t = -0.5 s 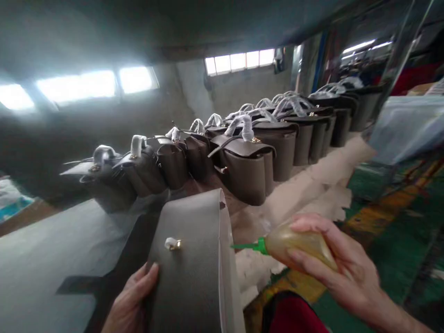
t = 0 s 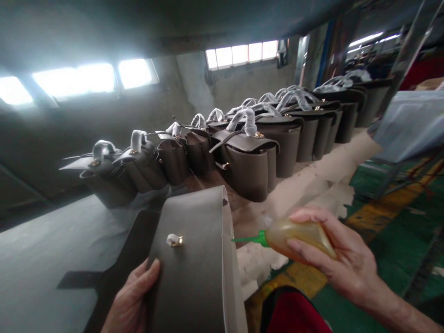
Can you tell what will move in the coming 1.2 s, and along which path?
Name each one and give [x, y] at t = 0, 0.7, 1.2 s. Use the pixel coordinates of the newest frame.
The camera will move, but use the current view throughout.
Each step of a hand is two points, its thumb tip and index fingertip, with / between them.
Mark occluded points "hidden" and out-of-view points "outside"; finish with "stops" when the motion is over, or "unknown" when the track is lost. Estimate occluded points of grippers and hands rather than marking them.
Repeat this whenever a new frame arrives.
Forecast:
glue squeeze bottle with green nozzle: [295, 240] [330, 296] outside
taupe leather handbag with gold clasp: [194, 261] [193, 273] [191, 284]
right hand: [293, 236]/[294, 225] [329, 296]/[326, 273] [340, 323]/[333, 288]

